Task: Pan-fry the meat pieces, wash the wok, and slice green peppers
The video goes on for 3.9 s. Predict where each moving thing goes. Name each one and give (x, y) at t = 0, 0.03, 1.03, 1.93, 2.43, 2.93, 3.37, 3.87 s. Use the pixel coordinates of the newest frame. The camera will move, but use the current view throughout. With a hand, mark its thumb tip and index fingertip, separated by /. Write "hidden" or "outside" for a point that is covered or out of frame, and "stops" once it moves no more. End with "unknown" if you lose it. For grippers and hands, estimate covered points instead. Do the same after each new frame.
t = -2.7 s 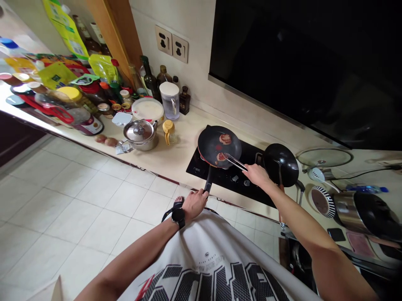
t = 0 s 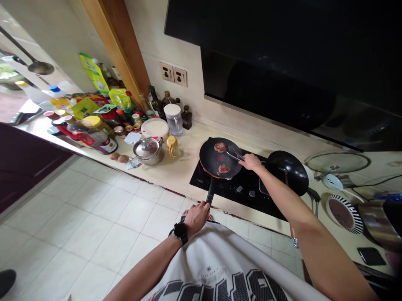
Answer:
metal tongs: (236, 155) (235, 154) (209, 170) (205, 176) (252, 186) (249, 191) (247, 191) (246, 191)
left hand: (207, 212)/(209, 211) (207, 212)/(209, 211) (209, 195)/(210, 196) (205, 198)/(207, 199) (233, 214)/(238, 205) (222, 179)/(220, 182) (221, 177)/(220, 178) (219, 177)/(217, 180)
right hand: (239, 161)/(243, 160) (239, 161)/(243, 161) (213, 187)/(210, 181) (236, 190)/(239, 185) (245, 194)/(239, 192) (250, 199)/(241, 200) (245, 199)/(239, 199) (244, 199)/(239, 198)

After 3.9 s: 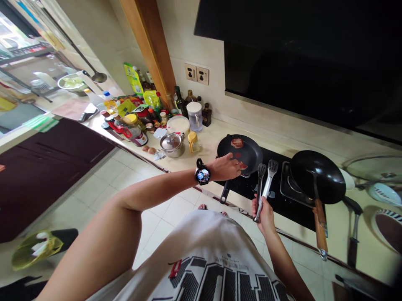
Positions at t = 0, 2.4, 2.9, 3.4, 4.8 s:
metal tongs: (264, 188) hidden outside (219, 262) (266, 189)

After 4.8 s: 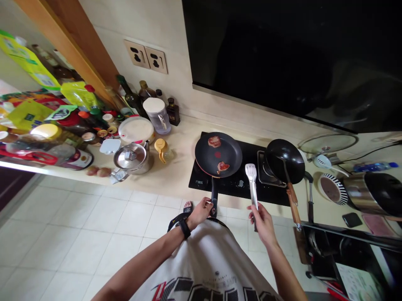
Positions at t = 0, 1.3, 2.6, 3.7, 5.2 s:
metal tongs: (253, 191) (228, 139) (239, 145) (255, 178) (250, 178)
left hand: (215, 202)/(213, 202) (216, 205)/(214, 205) (216, 203)/(215, 205) (220, 191)/(217, 193) (214, 207)/(212, 204)
right hand: (253, 204)/(250, 203) (237, 141)/(239, 140) (248, 154)/(250, 147) (258, 189)/(254, 191) (252, 190)/(248, 190)

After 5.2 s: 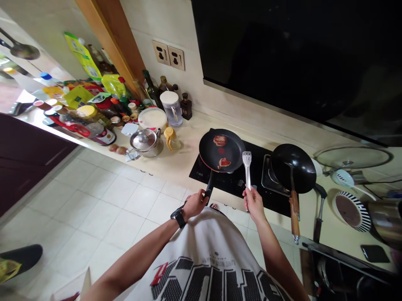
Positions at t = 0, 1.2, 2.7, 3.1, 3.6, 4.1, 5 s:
metal tongs: (247, 176) (230, 148) (243, 152) (245, 151) (242, 153) (237, 168) (233, 168)
right hand: (246, 187)/(244, 188) (241, 160)/(240, 152) (244, 154)/(245, 156) (247, 159)/(249, 162) (248, 167)/(250, 166) (252, 177)/(250, 169) (246, 181)/(242, 171)

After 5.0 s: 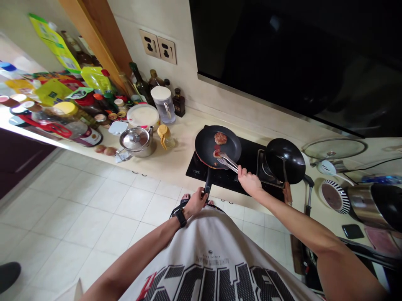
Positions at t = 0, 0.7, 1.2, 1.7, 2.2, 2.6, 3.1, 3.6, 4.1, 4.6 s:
metal tongs: (230, 164) (229, 160) (228, 158) (244, 163) (238, 161) (239, 162) (235, 161) (230, 155) (237, 148) (234, 140)
smaller meat piece: (218, 154) (217, 150) (216, 146) (220, 153) (220, 153) (218, 158) (211, 159) stops
right hand: (243, 176)/(239, 166) (243, 172)/(239, 163) (239, 169)/(238, 162) (245, 168)/(245, 171) (242, 171)/(242, 171) (244, 171)/(244, 171) (242, 172)/(243, 173) (237, 166)/(239, 167) (240, 158)/(242, 159) (236, 148)/(240, 151)

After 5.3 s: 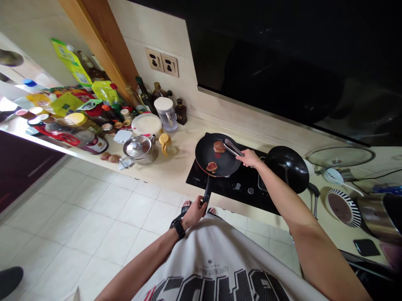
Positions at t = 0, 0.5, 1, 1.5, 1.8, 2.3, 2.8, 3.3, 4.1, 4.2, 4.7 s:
metal tongs: (233, 149) (231, 149) (218, 156) (198, 172) (196, 172) (197, 173) (203, 174) (205, 174) (224, 170) (232, 176) (236, 166)
left hand: (209, 202)/(206, 201) (208, 202)/(206, 201) (206, 193)/(207, 190) (200, 195)/(201, 191) (198, 195)/(199, 193) (199, 196)/(200, 195) (204, 196)/(205, 197) (206, 197)/(206, 198) (223, 198)/(222, 201) (228, 199)/(229, 201) (208, 201)/(208, 194)
right hand: (235, 158)/(237, 158) (231, 158)/(235, 158) (220, 168)/(221, 168) (230, 184)/(230, 181) (237, 189)/(236, 185) (236, 187)/(237, 187) (236, 187)/(237, 187) (236, 187)/(237, 187) (231, 191)/(229, 185) (230, 192)/(223, 187) (245, 180)/(249, 172)

